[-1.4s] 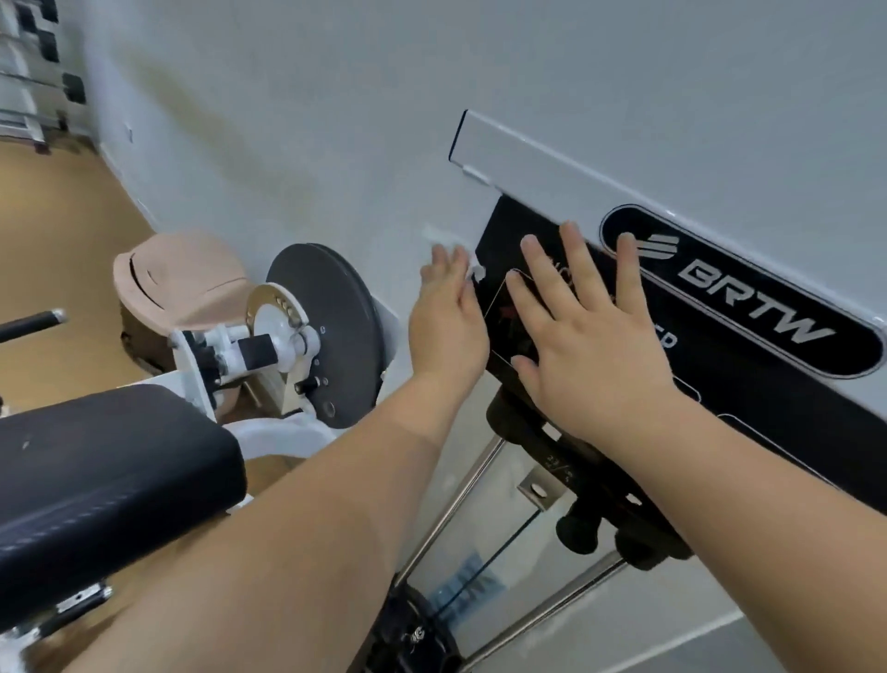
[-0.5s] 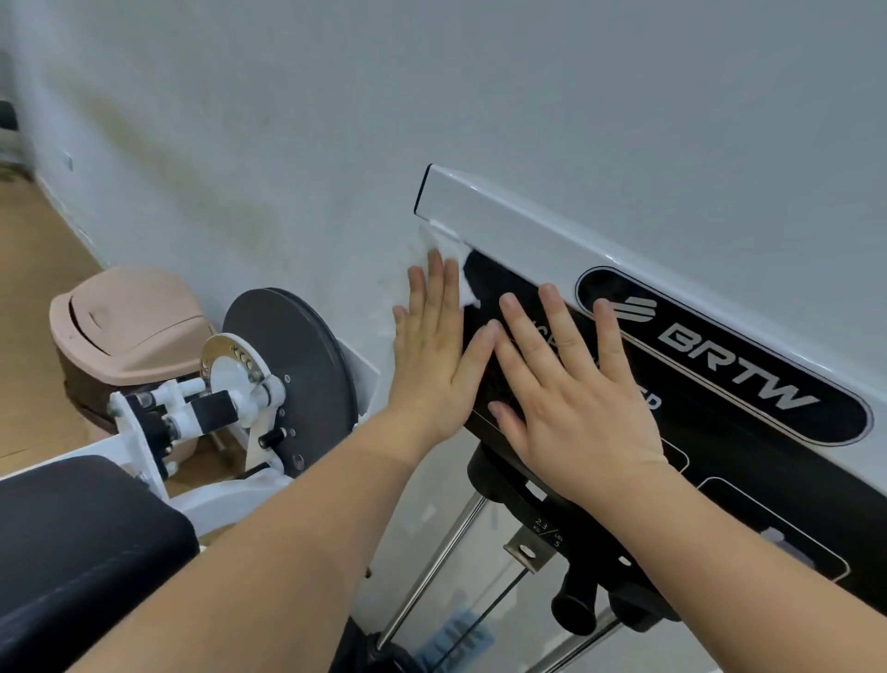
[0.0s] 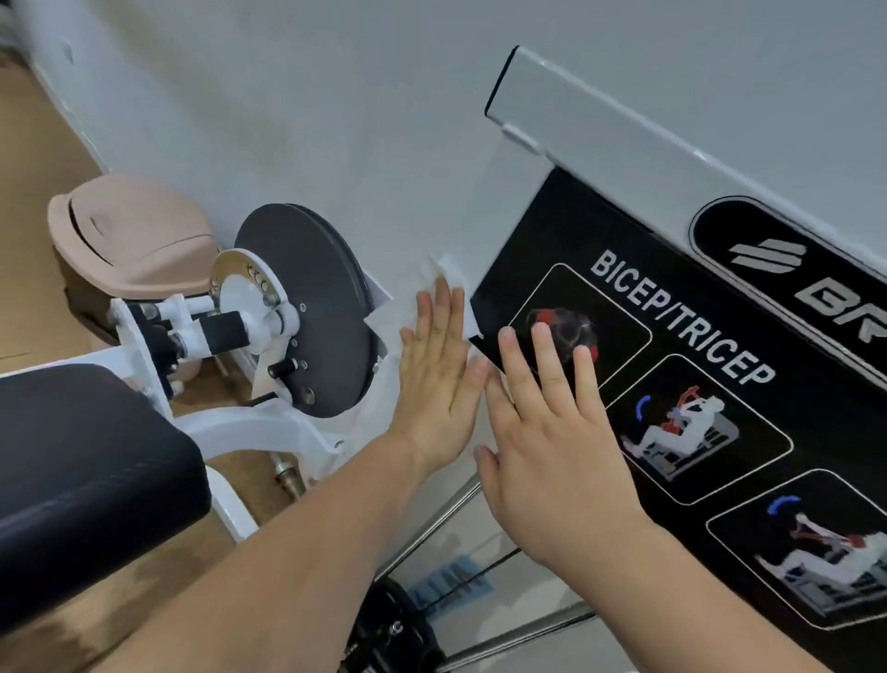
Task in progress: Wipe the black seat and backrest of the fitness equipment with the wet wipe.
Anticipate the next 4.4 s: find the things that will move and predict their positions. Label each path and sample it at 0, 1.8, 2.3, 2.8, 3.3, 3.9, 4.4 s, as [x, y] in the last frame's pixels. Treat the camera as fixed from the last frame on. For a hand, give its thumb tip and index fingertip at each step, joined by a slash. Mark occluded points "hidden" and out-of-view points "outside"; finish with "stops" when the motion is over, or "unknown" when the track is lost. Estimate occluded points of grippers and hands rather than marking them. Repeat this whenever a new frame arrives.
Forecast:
white wet wipe: [423, 308] hidden hidden [288, 558] [270, 588] [260, 606] [277, 567]
right hand: [475, 432]/[494, 347] [330, 559]/[323, 519] [324, 554]/[319, 514] [319, 582]/[313, 535] [298, 630]/[294, 574] [313, 618]/[323, 573] [297, 615]/[291, 562]

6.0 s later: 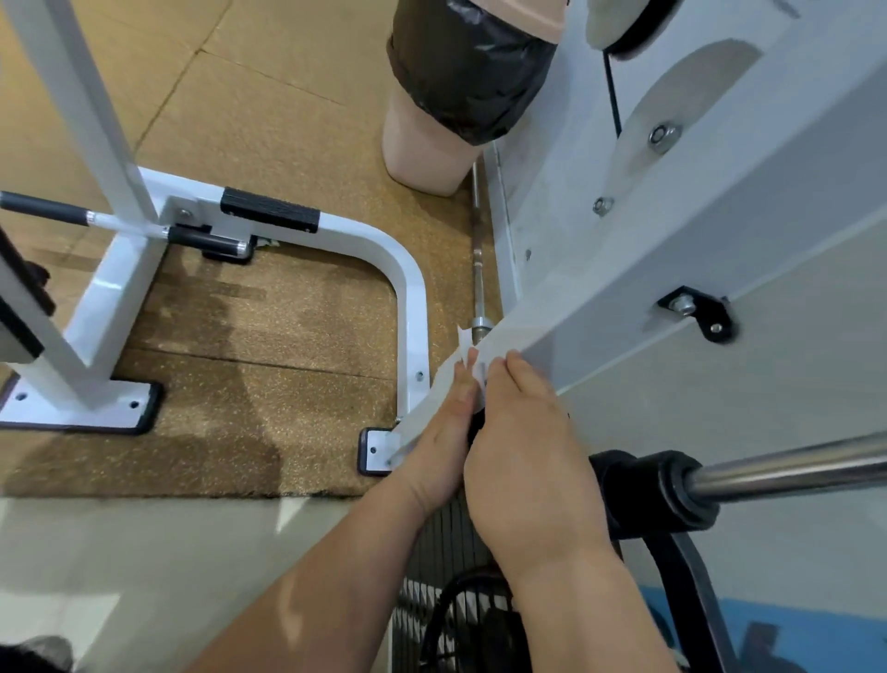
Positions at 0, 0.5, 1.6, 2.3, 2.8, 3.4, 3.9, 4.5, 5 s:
white wet wipe: [457, 358] [431, 340] hidden hidden hidden hidden hidden hidden hidden
left hand: [475, 391]/[480, 370] [438, 446]/[444, 292] unknown
right hand: [473, 419]/[481, 362] [473, 367]/[470, 337] unknown

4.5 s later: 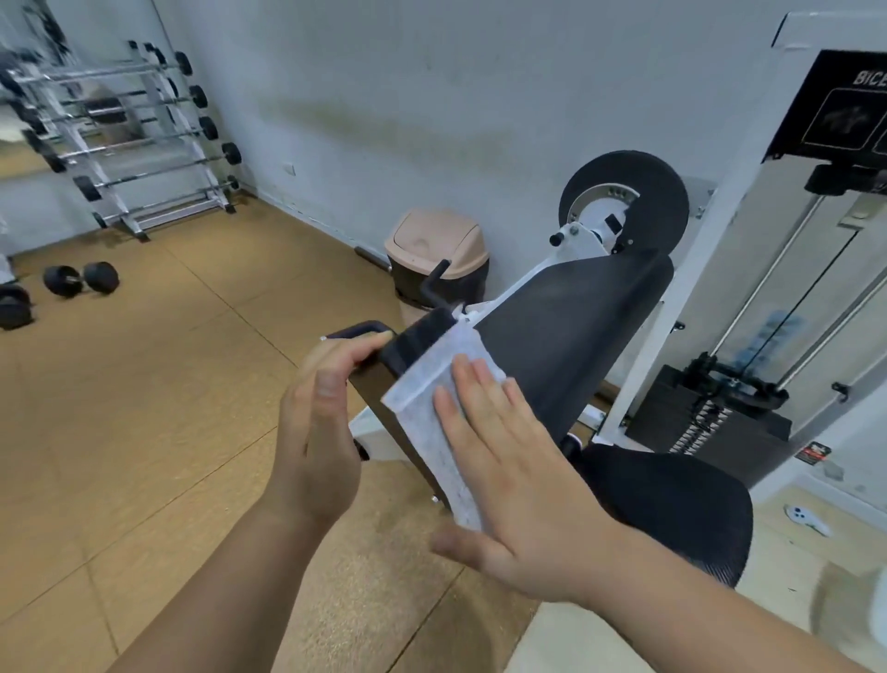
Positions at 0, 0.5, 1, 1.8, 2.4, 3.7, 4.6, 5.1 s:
white wet wipe: [441, 409] [403, 344] [486, 453] [476, 424] [480, 443] [397, 359] [372, 343] [426, 409]
left hand: [323, 351]/[392, 338] [311, 351]/[384, 331] [328, 346]/[395, 328] [382, 308]/[380, 358] [320, 338]/[394, 330] [290, 332]/[365, 337] [306, 341]/[351, 351] [288, 336]/[361, 325]
right hand: [420, 521]/[442, 382] [373, 421]/[397, 297] [460, 590]/[472, 430] [458, 537]/[475, 400] [435, 557]/[475, 422] [401, 343]/[392, 301] [322, 414]/[387, 327] [410, 493]/[403, 401]

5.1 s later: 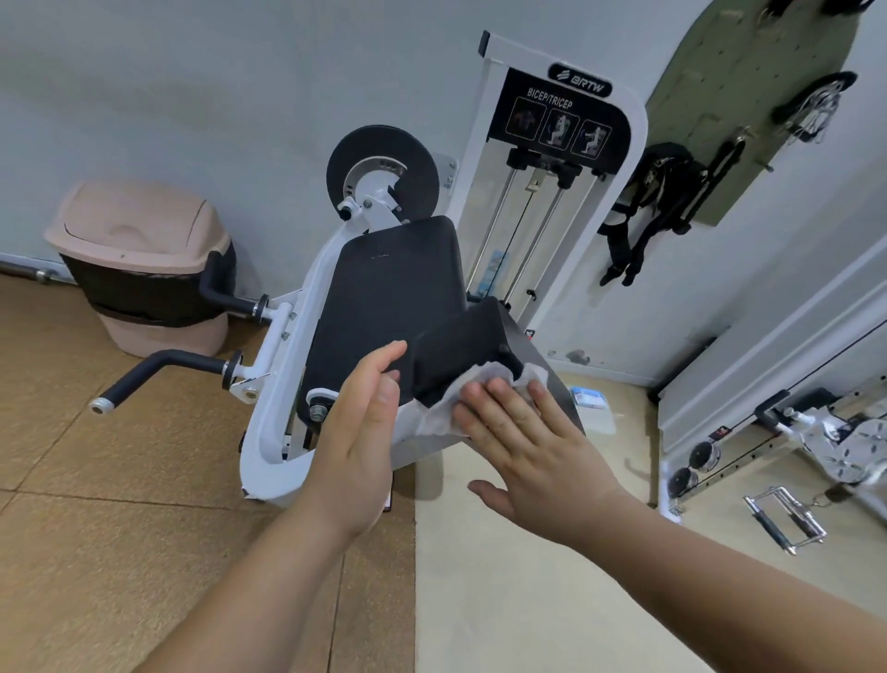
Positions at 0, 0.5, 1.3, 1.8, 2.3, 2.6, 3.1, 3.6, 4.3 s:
white wet wipe: [471, 395] [443, 405] [574, 446] [626, 468] [619, 446] [614, 434] [603, 419] [570, 388] [424, 418]
left hand: [384, 377]/[405, 340] [449, 373]/[431, 344] [583, 417]/[569, 350] [569, 410]/[541, 358] [583, 406]/[541, 360] [597, 407]/[549, 359] [596, 407]/[564, 361] [456, 413]/[468, 338] [370, 442]/[410, 420]
right hand: [477, 473]/[466, 395] [455, 467]/[453, 393] [518, 512]/[576, 434] [654, 496]/[591, 429] [656, 486]/[587, 412] [649, 460]/[583, 402] [576, 470]/[583, 400] [481, 404]/[525, 340] [349, 469]/[397, 393]

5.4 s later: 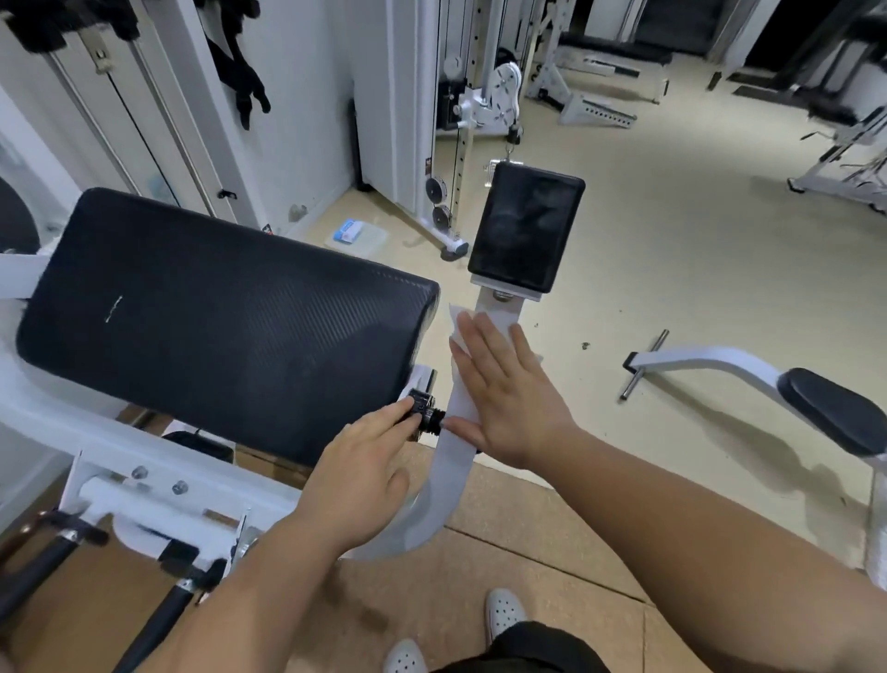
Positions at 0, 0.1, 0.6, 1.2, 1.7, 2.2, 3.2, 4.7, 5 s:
white wet wipe: [468, 354] [457, 391] [475, 403] [460, 378] [477, 341] [478, 343] [510, 392] [488, 446] [467, 508]
left hand: [402, 464]/[418, 410] [397, 468]/[419, 411] [395, 473]/[416, 411] [393, 475]/[416, 410] [389, 475]/[416, 409] [388, 470]/[417, 410] [467, 419]/[503, 370] [376, 505]/[428, 445] [381, 504]/[447, 454]
right hand: [445, 416]/[457, 337] [448, 460]/[453, 386] [451, 443]/[471, 370] [444, 446]/[456, 372] [459, 393]/[476, 320] [457, 377]/[486, 308] [460, 433]/[496, 384] [440, 439]/[499, 430] [416, 503]/[462, 485]

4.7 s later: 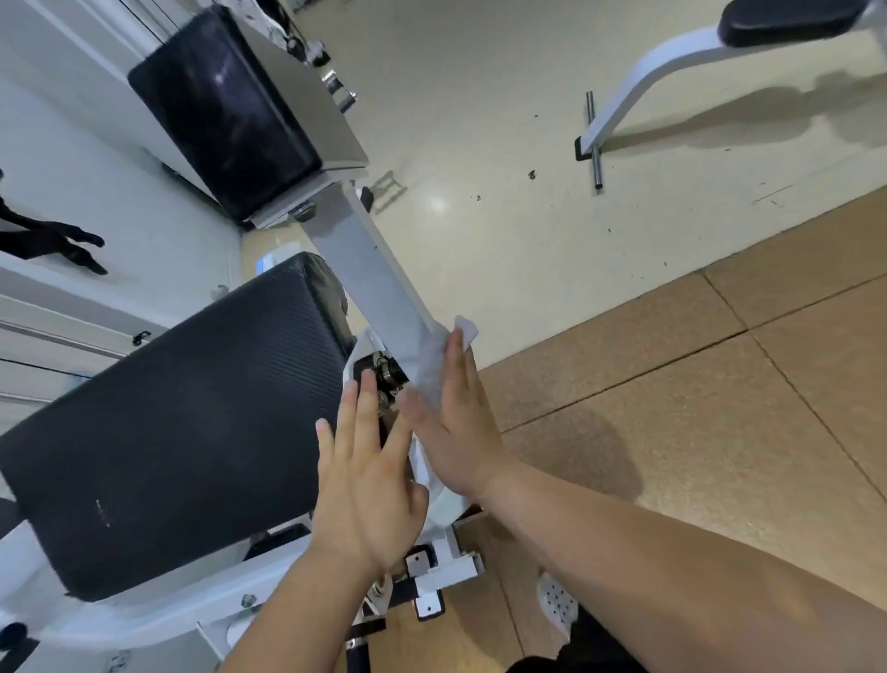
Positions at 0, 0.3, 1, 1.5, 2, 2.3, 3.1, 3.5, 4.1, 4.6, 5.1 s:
white wet wipe: [450, 350] [490, 411] [501, 435] [464, 402] [337, 295] [363, 323] [383, 330] [350, 285] [340, 405] [336, 405] [325, 393]
left hand: [412, 478]/[408, 394] [413, 474]/[426, 387] [404, 472]/[419, 413] [369, 484]/[377, 410] [405, 479]/[366, 394] [407, 473]/[378, 397] [387, 468]/[382, 393] [387, 471]/[369, 394] [370, 473]/[328, 420] [366, 473]/[323, 420] [376, 478]/[327, 420]
right hand: [394, 386]/[454, 325] [435, 450]/[477, 395] [451, 442]/[482, 409] [410, 483]/[399, 402] [374, 355]/[329, 276] [386, 371]/[350, 294] [427, 398]/[407, 322] [373, 337]/[376, 289] [317, 448]/[369, 392] [315, 460]/[349, 379] [320, 446]/[336, 390]

